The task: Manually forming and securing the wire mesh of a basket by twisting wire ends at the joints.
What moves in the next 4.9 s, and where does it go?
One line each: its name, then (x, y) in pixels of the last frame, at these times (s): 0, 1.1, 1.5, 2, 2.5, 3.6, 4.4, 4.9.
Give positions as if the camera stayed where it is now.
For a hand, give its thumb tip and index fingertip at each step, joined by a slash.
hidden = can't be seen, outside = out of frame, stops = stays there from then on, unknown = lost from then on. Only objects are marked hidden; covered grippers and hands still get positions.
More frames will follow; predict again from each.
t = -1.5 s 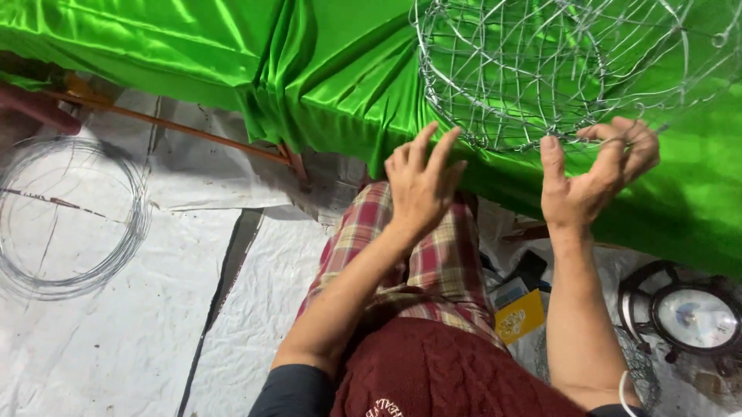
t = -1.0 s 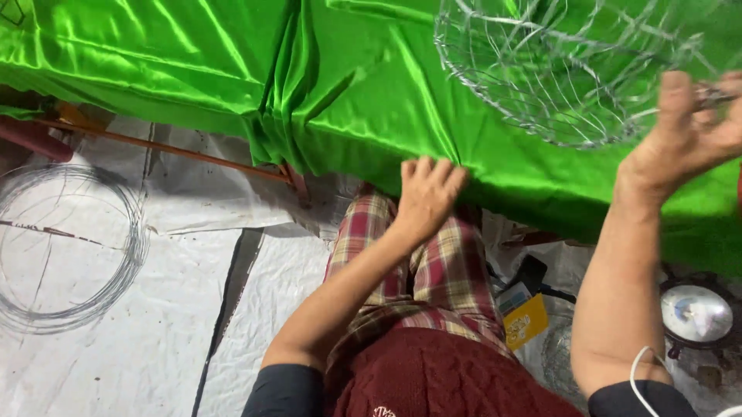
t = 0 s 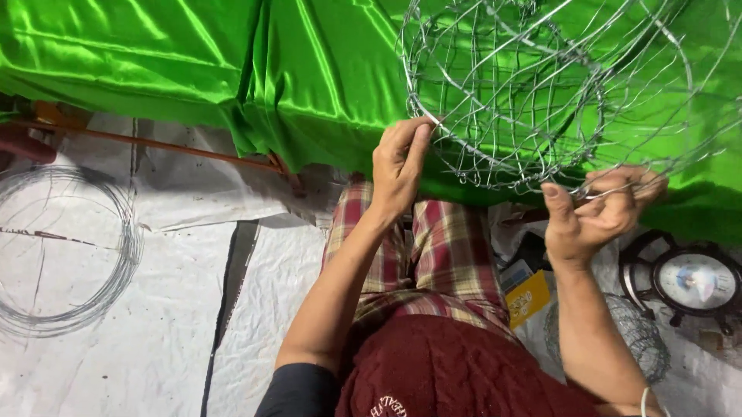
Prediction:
large wire mesh basket: (551, 87) (529, 94) (539, 87) (543, 86) (544, 88) (547, 73) (553, 71) (547, 53)
left hand: (427, 132)/(434, 122) (448, 138)/(441, 147) (411, 129)/(408, 120) (428, 101)/(410, 111) (416, 107)/(405, 101) (402, 91)/(396, 58) (410, 98)/(399, 75) (365, 122)/(333, 129)
right hand: (551, 183)/(589, 195) (561, 182)/(592, 192) (551, 183)/(588, 193) (551, 188)/(585, 199) (552, 186)/(586, 191) (555, 176)/(585, 186) (621, 136)/(653, 153) (571, 101)/(626, 107)

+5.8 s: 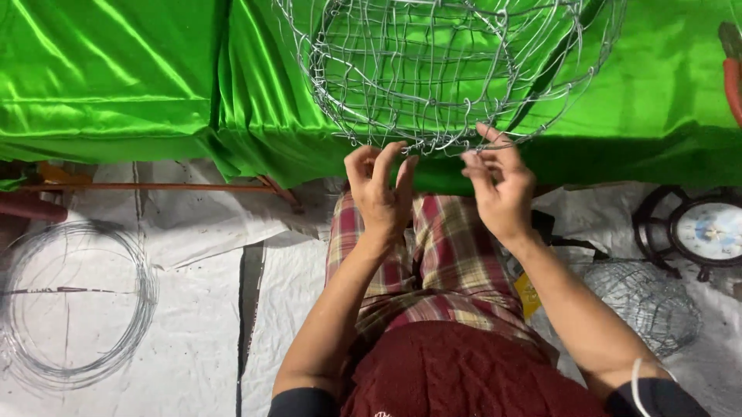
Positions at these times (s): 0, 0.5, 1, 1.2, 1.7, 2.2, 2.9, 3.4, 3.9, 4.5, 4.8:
large wire mesh basket: (446, 60) (456, 69) (446, 68) (444, 65) (433, 57) (449, 54) (492, 50) (490, 58) (490, 55) (483, 62) (481, 60)
left hand: (415, 157)/(404, 141) (427, 157)/(420, 144) (439, 165)/(427, 143) (440, 162)/(429, 143) (363, 149)/(325, 130) (368, 139)/(337, 101) (346, 52)/(330, 25) (399, 113)/(409, 100) (396, 111)/(394, 92) (438, 135)/(430, 118) (418, 132)/(418, 120)
right hand: (469, 154)/(480, 127) (543, 159)/(539, 142) (534, 150)/(491, 140) (533, 143)/(495, 141) (592, 65)/(593, 44) (569, 64)/(585, 5) (532, 113)/(533, 118) (522, 115)/(518, 122) (513, 117)/(511, 117) (514, 115)/(512, 122) (508, 118)/(511, 125)

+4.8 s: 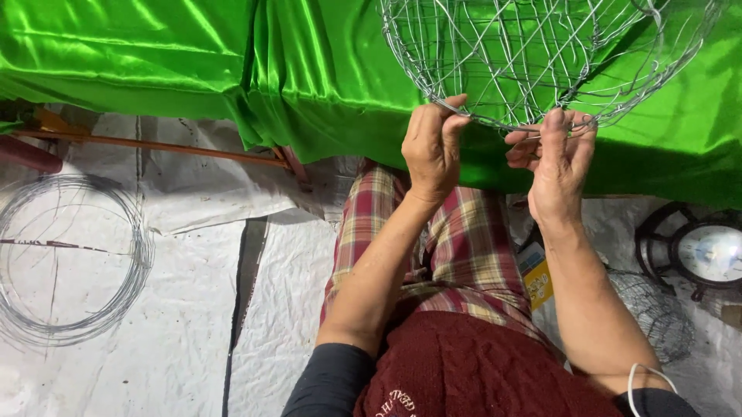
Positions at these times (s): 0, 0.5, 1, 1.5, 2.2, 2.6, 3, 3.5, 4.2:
large wire mesh basket: (543, 49) (547, 51) (537, 56) (535, 53) (535, 54) (537, 46) (542, 47) (523, 56) (535, 57)
left hand: (465, 117)/(465, 105) (462, 118)/(458, 110) (500, 134)/(484, 114) (502, 133)/(499, 118) (503, 140)/(495, 126) (504, 136)/(493, 122) (504, 124)/(492, 121) (516, 151)/(514, 140) (509, 139)/(532, 123)
right hand: (560, 114)/(557, 122) (567, 115)/(563, 122) (555, 138)/(560, 117) (547, 137)/(545, 125) (585, 128)/(616, 90) (523, 107)/(583, 97) (531, 103)/(579, 103) (579, 127)/(628, 102) (519, 145)/(556, 127)

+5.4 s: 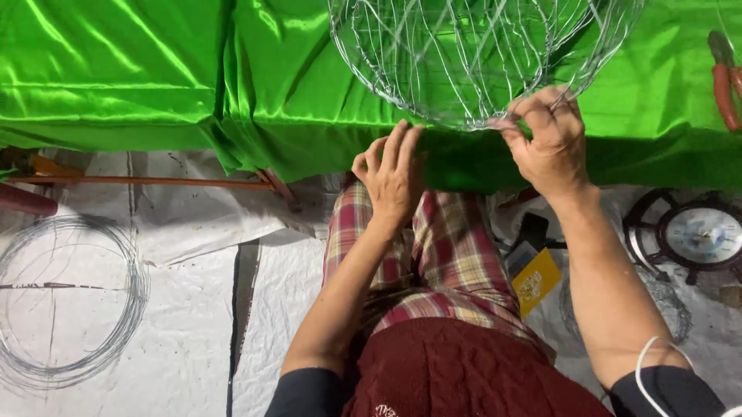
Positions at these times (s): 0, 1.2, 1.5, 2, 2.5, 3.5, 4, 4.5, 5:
large wire mesh basket: (478, 52) (439, 50) (430, 56) (436, 57) (446, 53) (475, 51) (488, 53) (475, 55) (474, 58)
left hand: (427, 147)/(421, 124) (430, 152)/(415, 124) (419, 142)/(415, 126) (426, 141)/(420, 123) (377, 128)/(354, 104) (317, 21)/outside (395, 132)/(389, 118) (396, 122)/(415, 108) (385, 103)/(399, 116)
right hand: (497, 118)/(516, 114) (465, 148)/(494, 114) (423, 135)/(475, 108) (422, 129)/(465, 127) (551, 74)/(620, 40) (488, 143)/(577, 93) (491, 123)/(587, 86) (488, 125)/(562, 75) (489, 125)/(552, 77)

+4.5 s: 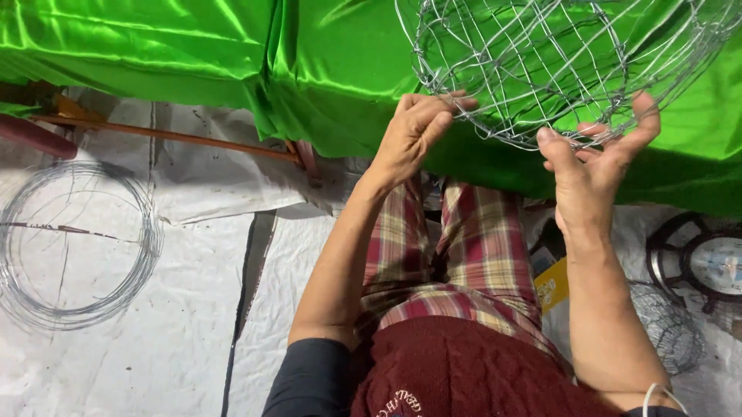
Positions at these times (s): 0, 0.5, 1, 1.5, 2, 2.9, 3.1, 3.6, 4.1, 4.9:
large wire mesh basket: (554, 60) (553, 64) (546, 59) (549, 66) (539, 64) (542, 50) (554, 40) (547, 28) (599, 35) outside
left hand: (454, 118)/(474, 106) (447, 97)/(455, 112) (465, 140)/(461, 120) (497, 159)/(483, 133) (484, 136)/(489, 134) (483, 144)/(486, 140) (444, 144)/(455, 139) (427, 38)/outside outside outside
right hand: (549, 136)/(643, 96) (550, 137)/(631, 96) (548, 130)/(620, 98) (538, 145)/(605, 111) (534, 148)/(600, 115) (567, 105)/(617, 103) (641, 103)/(710, 76) (624, 120)/(680, 55) (599, 148)/(676, 106) outside

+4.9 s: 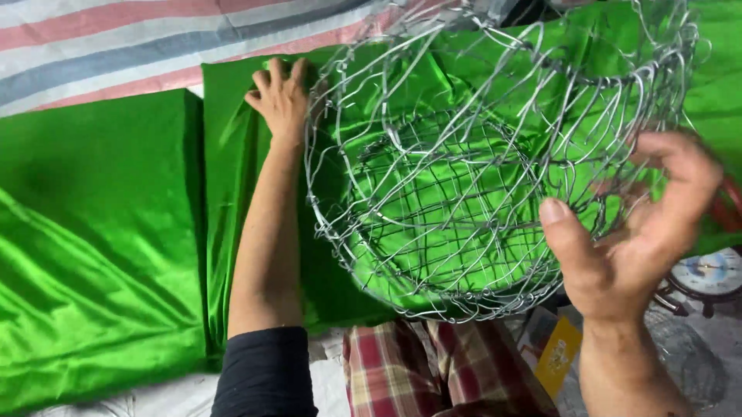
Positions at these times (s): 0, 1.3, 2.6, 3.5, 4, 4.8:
large wire mesh basket: (493, 162) (521, 129) (453, 142) (420, 180) (405, 182) (405, 183)
left hand: (327, 82)/(303, 60) (275, 205)/(265, 199) (417, 285)/(411, 280) (419, 244)/(427, 239) (422, 250)/(425, 243) (421, 253)/(424, 244)
right hand: (562, 198)/(647, 136) (651, 157)/(629, 191) (621, 162)/(622, 166) (445, 236)/(460, 216) (462, 240)/(472, 204) (460, 240)/(470, 212)

